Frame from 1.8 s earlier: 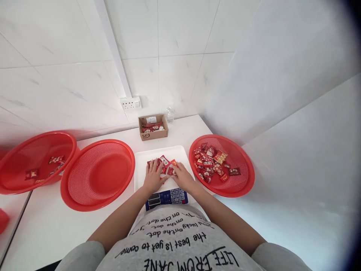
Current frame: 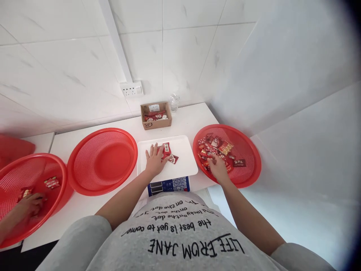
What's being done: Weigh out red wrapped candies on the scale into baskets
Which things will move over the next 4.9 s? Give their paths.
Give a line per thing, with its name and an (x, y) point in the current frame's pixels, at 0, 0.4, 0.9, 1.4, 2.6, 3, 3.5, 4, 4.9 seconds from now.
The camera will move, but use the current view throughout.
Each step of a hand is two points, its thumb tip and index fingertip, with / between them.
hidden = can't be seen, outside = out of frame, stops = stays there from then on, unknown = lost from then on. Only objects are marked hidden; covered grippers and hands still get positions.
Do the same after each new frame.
red plastic mesh basket: (103, 161) (103, 159) (99, 150) (100, 144) (100, 144) (100, 144) (100, 144) (100, 144) hidden
handful of red wrapped candies: (166, 153) (162, 155) (162, 155) (162, 155) (119, 140) (94, 138) (97, 145) stops
few red wrapped candies: (171, 155) (171, 155) (171, 155) (171, 155) (171, 155) (171, 155) (174, 155) (163, 158) (80, 152)
left hand: (168, 156)/(163, 145) (135, 168)/(128, 158) (132, 149)/(128, 144) (153, 157)/(149, 145) (127, 140)/(127, 141) (114, 134)/(112, 133) (180, 164)/(177, 152) (166, 158)/(168, 155) unknown
right hand: (208, 158)/(208, 154) (197, 159)/(197, 154) stops

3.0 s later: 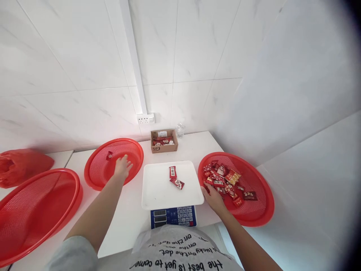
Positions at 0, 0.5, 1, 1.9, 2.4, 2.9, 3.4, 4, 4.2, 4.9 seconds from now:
red plastic mesh basket: (114, 163) (114, 163) (114, 163) hidden hidden (73, 162) stops
red plastic mesh basket: (34, 215) (34, 215) (34, 215) (34, 215) (34, 215) (65, 218) (94, 197) (110, 198) stops
handful of red wrapped candies: (113, 158) (79, 167) stops
few red wrapped candies: (175, 178) (180, 180) (170, 182) (108, 169) (108, 169) hidden hidden hidden hidden hidden
handful of red wrapped candies: hidden hidden hidden hidden hidden hidden hidden (217, 184) (219, 184) (191, 178)
left hand: (127, 155)/(125, 154) (186, 190)/(184, 178) (173, 183)/(174, 180) unknown
right hand: (202, 187)/(203, 182) (202, 187)/(202, 182) (202, 187)/(202, 184) (202, 187)/(202, 184) (202, 187)/(202, 184) (202, 187)/(202, 184) (206, 183)/(205, 183) (214, 193)/(211, 180) (217, 190)/(213, 181) (193, 175)/(192, 171)

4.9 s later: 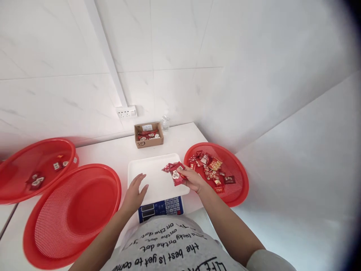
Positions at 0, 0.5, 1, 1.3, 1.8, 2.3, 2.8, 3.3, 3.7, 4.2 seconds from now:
handful of red wrapped candies: (175, 172) (165, 177) (161, 178) (161, 178) (158, 178) (155, 178) (155, 178) (154, 181) (154, 179) (156, 178)
left hand: (146, 184)/(146, 176) (155, 194)/(156, 179) (162, 200)/(164, 188) (162, 194)/(160, 177) (169, 200)/(173, 188) (154, 198)/(157, 187) (150, 199)/(152, 187) (146, 197)/(144, 182) (146, 189)/(149, 175) (164, 188)/(161, 172)
right hand: (178, 169)/(176, 165) (172, 170)/(172, 167) (173, 174)/(173, 166) (168, 180)/(166, 170) (196, 177)/(196, 170) (201, 187)/(200, 183) (204, 166)/(203, 167) (170, 180)/(168, 173) (164, 190)/(160, 180) (171, 182)/(168, 175)

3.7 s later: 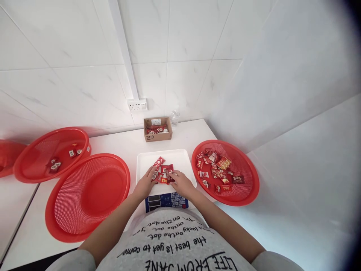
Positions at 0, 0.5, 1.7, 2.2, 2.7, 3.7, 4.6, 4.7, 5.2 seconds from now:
handful of red wrapped candies: (162, 172) (163, 171) (159, 166) (160, 171) (161, 168) (161, 172) (150, 167) (134, 166) (109, 184)
left hand: (154, 181)/(157, 167) (171, 181)/(169, 166) (170, 170)/(164, 160) (163, 184)/(165, 168) (168, 175)/(163, 160) (161, 184)/(160, 168) (147, 170)/(149, 167) (137, 169)/(137, 167) (136, 176)/(130, 165)
right hand: (172, 183)/(167, 173) (179, 176)/(176, 169) (199, 175)/(197, 172) stops

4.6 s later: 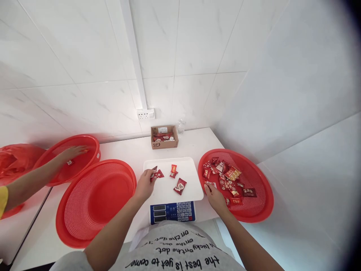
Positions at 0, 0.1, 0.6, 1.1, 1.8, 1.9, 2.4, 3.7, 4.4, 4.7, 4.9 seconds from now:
handful of red wrapped candies: (156, 174) (140, 173) (116, 189) stops
red and orange wrapped candies: (178, 181) (178, 181) (178, 181) (179, 181) (177, 182) (176, 182) (161, 175) (161, 194) (150, 205) (145, 210) (145, 212)
left hand: (154, 177)/(155, 174) (144, 176)/(144, 173) (143, 182)/(137, 171) (185, 187)/(180, 169) (180, 188)/(183, 180) (177, 186)/(183, 181) (163, 174)/(162, 168) (162, 194)/(159, 188) (149, 188)/(159, 196) (142, 198)/(151, 202) (142, 200)/(150, 204)
right hand: (205, 185)/(203, 185) (205, 185)/(203, 185) (205, 185)/(203, 184) (205, 185)/(203, 184) (206, 185)/(203, 184) (206, 185)/(203, 184) (205, 184)/(204, 181) (164, 189)/(166, 189) (151, 208)/(143, 191) (145, 216)/(138, 197) (145, 220)/(140, 199)

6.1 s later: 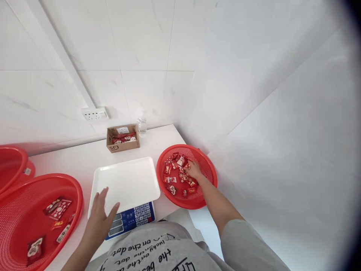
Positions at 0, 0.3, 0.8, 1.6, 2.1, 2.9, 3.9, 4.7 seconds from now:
red and white wrapped candies: hidden hidden hidden hidden hidden (180, 177) (162, 178) (129, 183)
left hand: (117, 203)/(109, 188) (155, 212)/(160, 198) (169, 200)/(173, 196) (169, 201)/(173, 196) (169, 201)/(173, 196) (170, 201)/(173, 196) (169, 178)/(162, 171) (125, 193)/(118, 180)
right hand: (184, 168)/(188, 161) (184, 184)/(180, 174) (173, 168)/(174, 159) (189, 171)/(186, 170) (172, 187)/(167, 183) (177, 180)/(176, 174) (163, 172)/(160, 168) (141, 191)/(137, 179)

